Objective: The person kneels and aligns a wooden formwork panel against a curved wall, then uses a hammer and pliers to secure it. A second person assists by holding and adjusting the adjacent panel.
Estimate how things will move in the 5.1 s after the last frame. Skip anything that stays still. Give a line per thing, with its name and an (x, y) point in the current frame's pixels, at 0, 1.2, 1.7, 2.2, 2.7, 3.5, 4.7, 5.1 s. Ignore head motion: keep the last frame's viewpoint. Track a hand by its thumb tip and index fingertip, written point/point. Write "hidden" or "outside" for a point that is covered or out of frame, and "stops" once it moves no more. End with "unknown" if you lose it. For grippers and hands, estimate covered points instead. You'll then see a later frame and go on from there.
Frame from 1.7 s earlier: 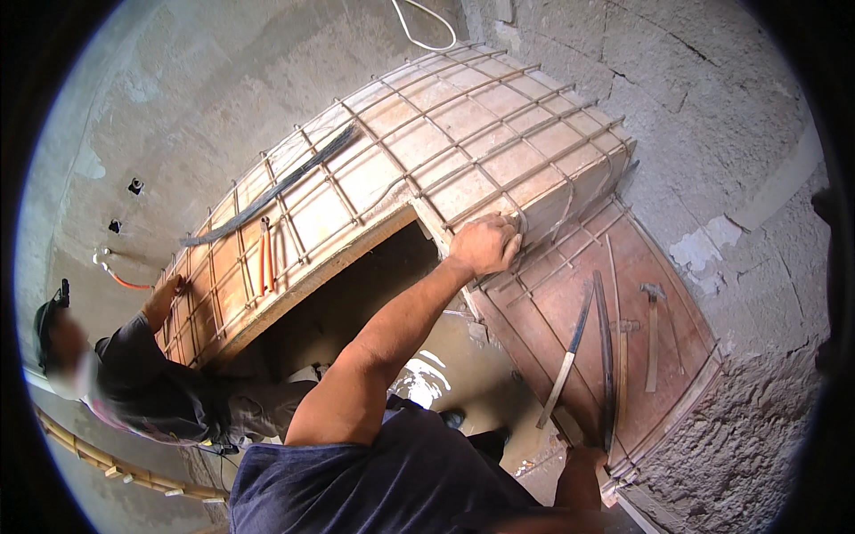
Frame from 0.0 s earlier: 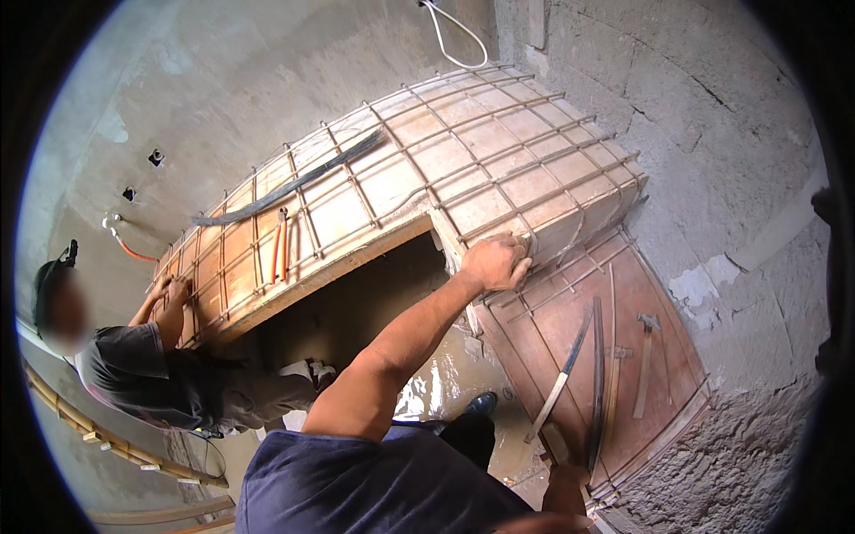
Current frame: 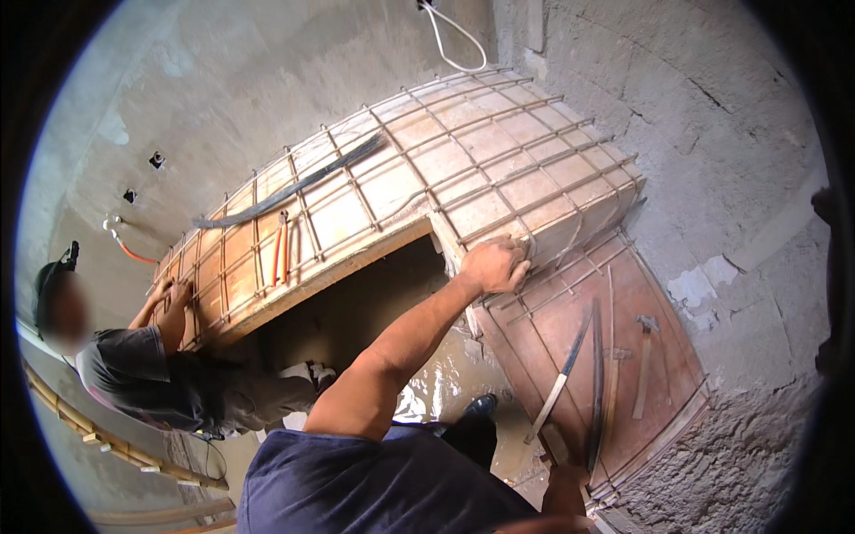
short wooden plank: (561, 455) (572, 498) (523, 276) (474, 226) (478, 231) (471, 226) (480, 236) (480, 238)
left hand: (524, 267)/(515, 261) (434, 337)/(433, 336) (461, 318)/(466, 319) (360, 355)/(363, 357) (370, 356)/(372, 360) (375, 342)/(370, 344) (372, 348)/(367, 353) (374, 342)/(365, 347)
right hand: (556, 468)/(565, 469) (610, 494)/(612, 509) (507, 249)/(528, 224) (449, 208)/(468, 188) (455, 209)/(470, 191) (451, 210)/(464, 190) (462, 224)/(475, 203) (462, 225)/(478, 207)

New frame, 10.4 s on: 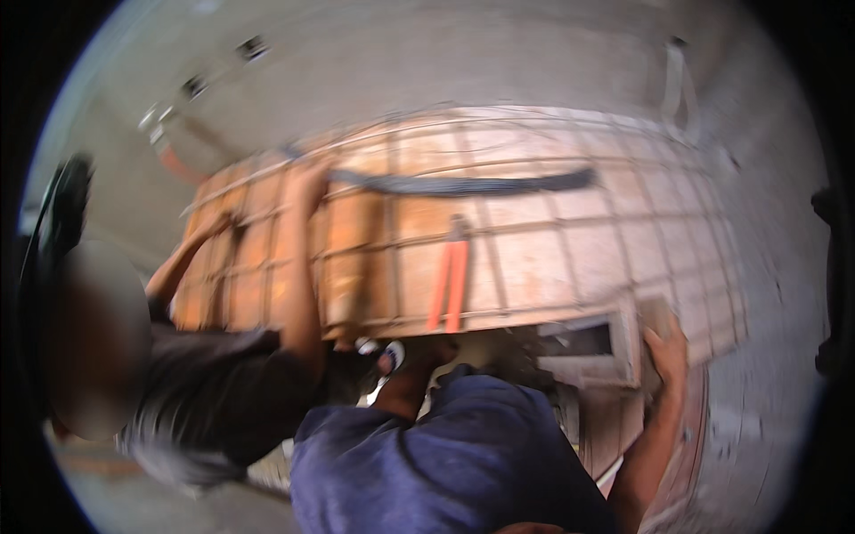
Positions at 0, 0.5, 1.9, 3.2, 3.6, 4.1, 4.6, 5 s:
short wooden plank: (655, 344) (654, 344) (653, 345) (653, 440) (635, 465) (626, 466) (628, 477) (628, 494)
left hand: (454, 352)/(452, 350) (494, 264)/(509, 253) (591, 265)/(612, 253) (475, 364)/(471, 365) (476, 377)/(476, 377) (447, 398)/(447, 396) (455, 399)/(454, 398) (459, 388)/(459, 387)
right hand: (650, 329)/(659, 307) (646, 327)/(657, 307) (644, 330)/(656, 312) (675, 420)/(680, 415) (652, 445)/(658, 441) (630, 448)/(636, 435) (634, 460)/(642, 448) (640, 479)/(649, 474)

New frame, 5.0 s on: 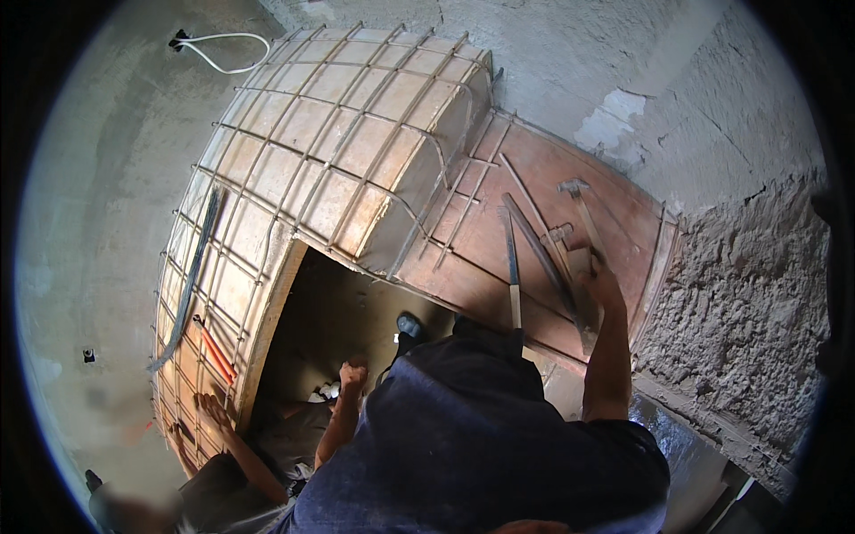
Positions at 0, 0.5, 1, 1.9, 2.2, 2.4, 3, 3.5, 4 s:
orange-handled pliers: (212, 348) (212, 348) (212, 348) (212, 348) (212, 348) (212, 348) (207, 336) (289, 261) (359, 230)
short wooden plank: (585, 299) (595, 291) (584, 292) (582, 261) (578, 256) (575, 253) (565, 241) (595, 277) (595, 277)
left hand: (364, 365)/(366, 364) (372, 370)/(372, 364) (374, 371)/(376, 369) (370, 363)/(370, 360) (367, 363)/(366, 362) (303, 355)/(306, 355) (216, 333)/(209, 334) (291, 237)/(288, 253) (296, 248)/(278, 232)
right hand: (580, 277)/(591, 258) (584, 261)/(596, 246) (555, 264)/(558, 253) (561, 235)/(567, 228) (565, 235)/(568, 228) (565, 236)/(565, 229) (529, 205)/(531, 200) (341, 297)/(328, 251) (363, 239)/(357, 215)

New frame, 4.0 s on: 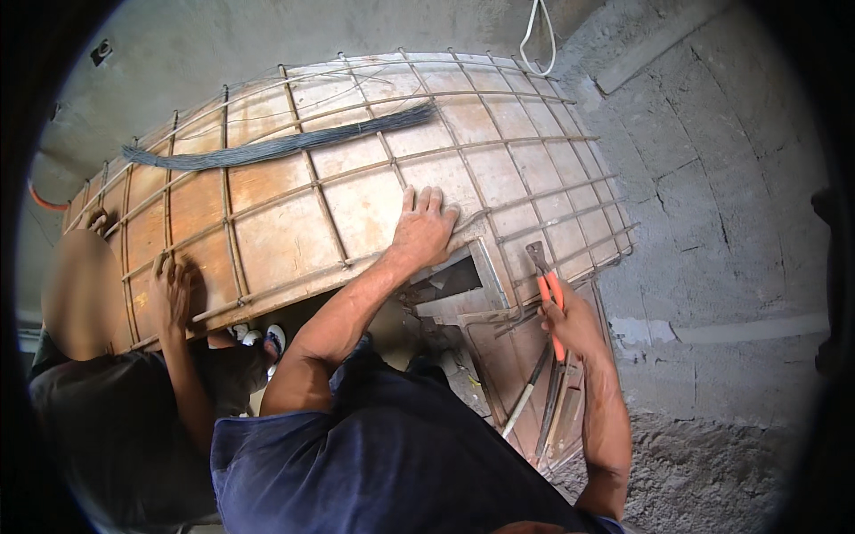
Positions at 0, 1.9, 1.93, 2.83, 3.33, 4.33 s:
orange-handled pliers: (550, 296) (557, 271) (556, 271) (556, 318) (556, 309) (562, 300)
left hand: (465, 243)/(456, 211) (475, 255)/(469, 228) (475, 255)/(469, 227) (475, 253)/(468, 227) (477, 253)/(469, 227) (472, 247)/(462, 221)
right hand: (547, 304)/(547, 281) (568, 292)/(566, 278) (567, 288)/(566, 276) (562, 340)/(555, 306) (566, 340)/(566, 316) (580, 311)/(561, 293)

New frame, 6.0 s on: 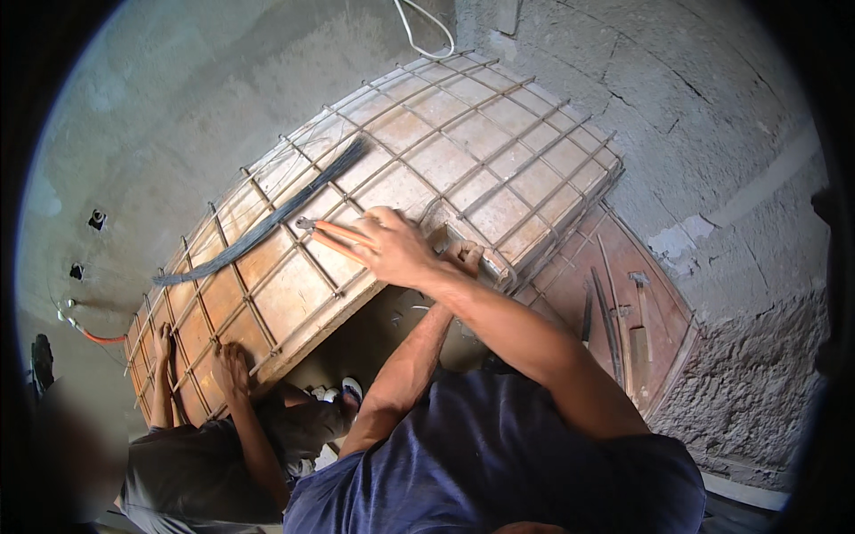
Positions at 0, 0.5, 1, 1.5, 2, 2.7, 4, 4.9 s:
left hand: (479, 249)/(478, 257) (479, 252)/(475, 255) (484, 251)/(481, 250) (486, 248)/(480, 255) (486, 241)/(477, 248) (459, 221)/(465, 209) (468, 227)/(460, 214) (464, 231)/(461, 221)
right hand: (364, 244)/(360, 222) (495, 268)/(505, 257) (492, 263)/(505, 251) (499, 260)/(508, 251) (512, 227)/(518, 228) (469, 222)/(474, 212) (483, 224)/(490, 225) (462, 236)/(469, 232)

